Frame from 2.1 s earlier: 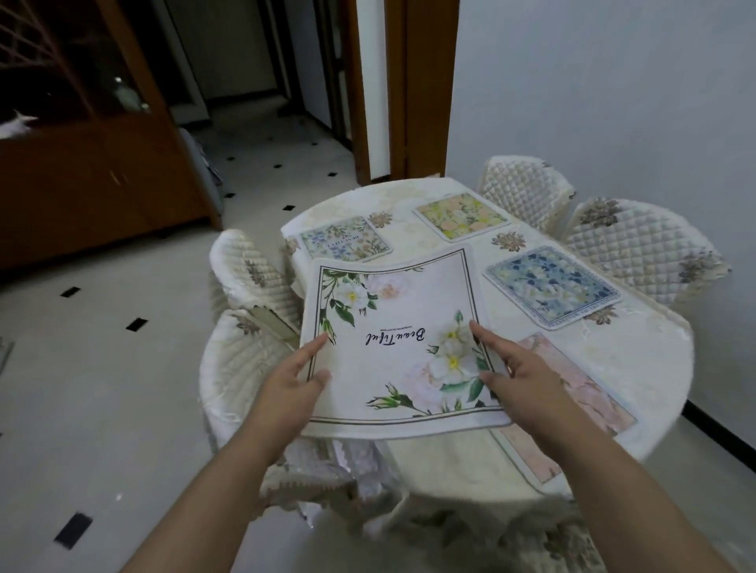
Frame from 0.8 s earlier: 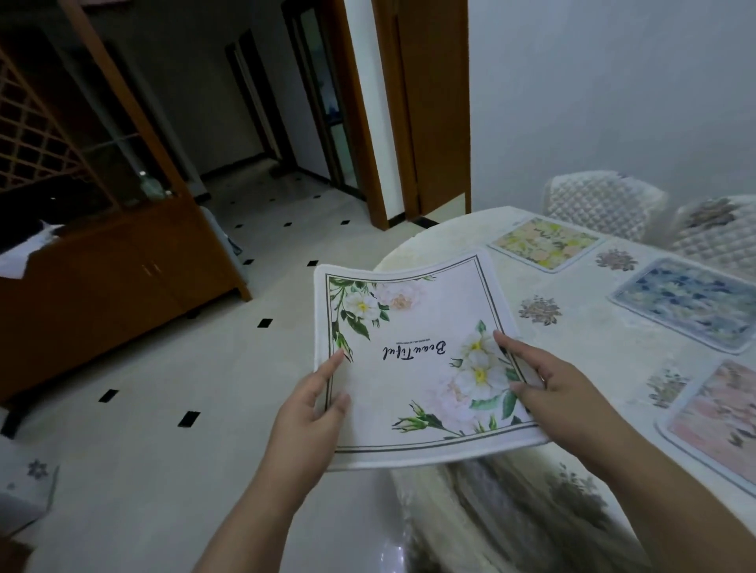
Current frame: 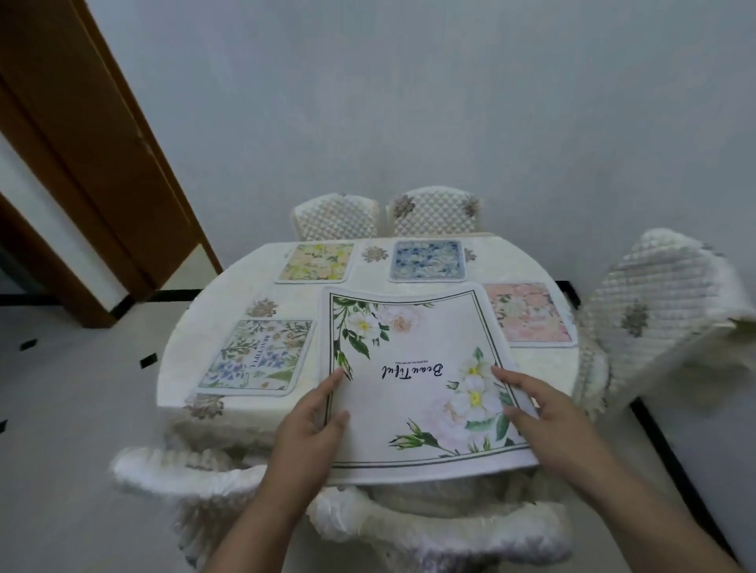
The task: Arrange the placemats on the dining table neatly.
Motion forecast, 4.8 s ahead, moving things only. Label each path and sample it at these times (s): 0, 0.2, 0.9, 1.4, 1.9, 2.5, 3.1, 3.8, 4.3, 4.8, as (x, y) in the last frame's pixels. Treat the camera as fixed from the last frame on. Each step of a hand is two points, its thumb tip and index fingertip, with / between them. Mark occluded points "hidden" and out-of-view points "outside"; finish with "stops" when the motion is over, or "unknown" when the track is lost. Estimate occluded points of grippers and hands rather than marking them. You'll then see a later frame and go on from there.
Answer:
white floral placemat with script lettering: (416, 378) (427, 359) (401, 327) (410, 353) stops
left hand: (346, 412)/(348, 372) (364, 386)/(366, 349) (349, 339)/(359, 314) (362, 371)/(366, 355) (368, 369)/(365, 348) (396, 328)/(384, 312) (378, 365)/(376, 345) stops
right hand: (506, 408)/(491, 370) (510, 391)/(497, 356) (457, 343)/(447, 324) (447, 373)/(464, 346) (445, 371)/(461, 357) (446, 371)/(461, 357) (446, 374)/(460, 358) (414, 328)/(429, 315) (420, 355)/(431, 336) (439, 376)/(453, 357)

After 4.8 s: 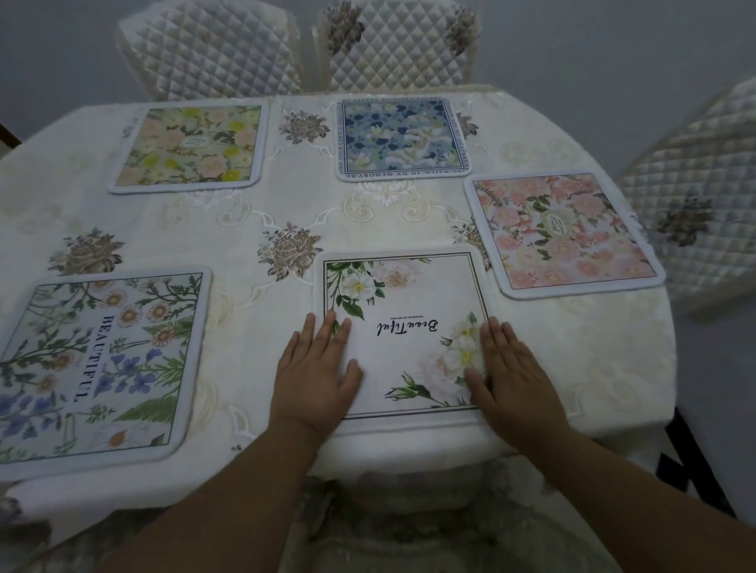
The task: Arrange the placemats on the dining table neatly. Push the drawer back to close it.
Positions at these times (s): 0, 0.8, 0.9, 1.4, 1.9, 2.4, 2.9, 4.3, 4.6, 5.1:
left hand: (353, 360)/(344, 317) (346, 380)/(328, 344) (347, 376)/(327, 350) (284, 399)/(277, 318) unknown
right hand: (472, 370)/(488, 327) (470, 366)/(488, 324) (470, 366)/(489, 332) (662, 457)/(641, 309) unknown

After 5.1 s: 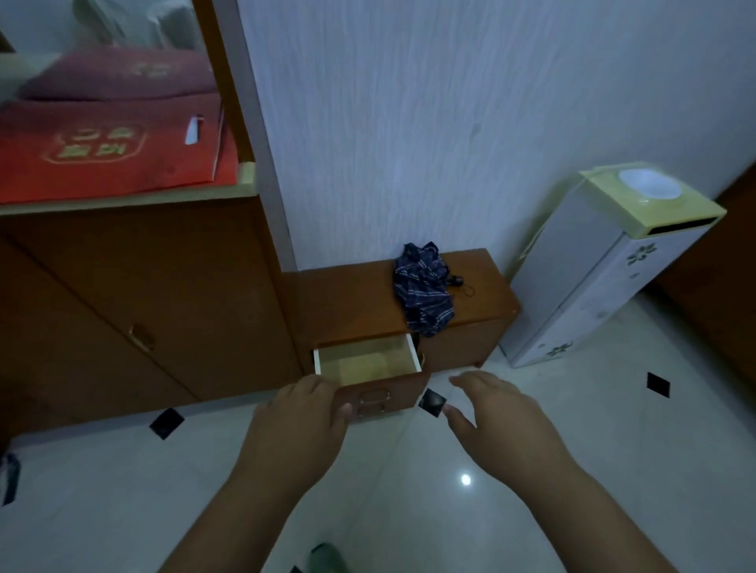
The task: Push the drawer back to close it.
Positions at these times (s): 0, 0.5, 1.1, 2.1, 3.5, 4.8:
wooden drawer with metal handle: (371, 377) (371, 377) (370, 375) (366, 359) (364, 350) (364, 350)
left hand: (348, 402)/(338, 393) (367, 373)/(359, 361) (360, 390)/(357, 388) (355, 378)/(338, 363) (358, 427)/(344, 410) (361, 408)/(345, 396)
right hand: (446, 405)/(450, 387) (424, 363)/(424, 348) (403, 389)/(407, 388) (389, 375)/(399, 354) (393, 418)/(403, 402) (383, 410)/(395, 387)

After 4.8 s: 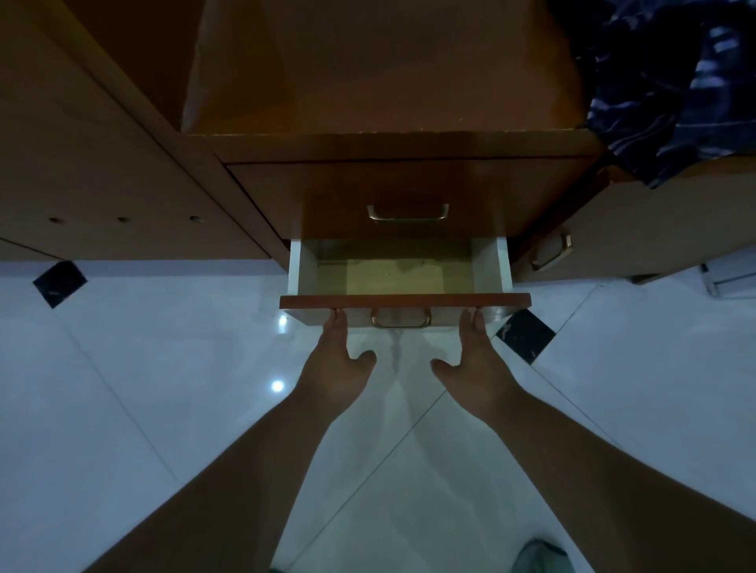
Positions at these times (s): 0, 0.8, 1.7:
wooden drawer with metal handle: (402, 288) (403, 271) (405, 263)
left hand: (374, 346)/(342, 307) (367, 309)/(343, 271) (376, 293)/(357, 262)
right hand: (430, 358)/(470, 307) (440, 314)/(468, 269) (440, 296)/(436, 288)

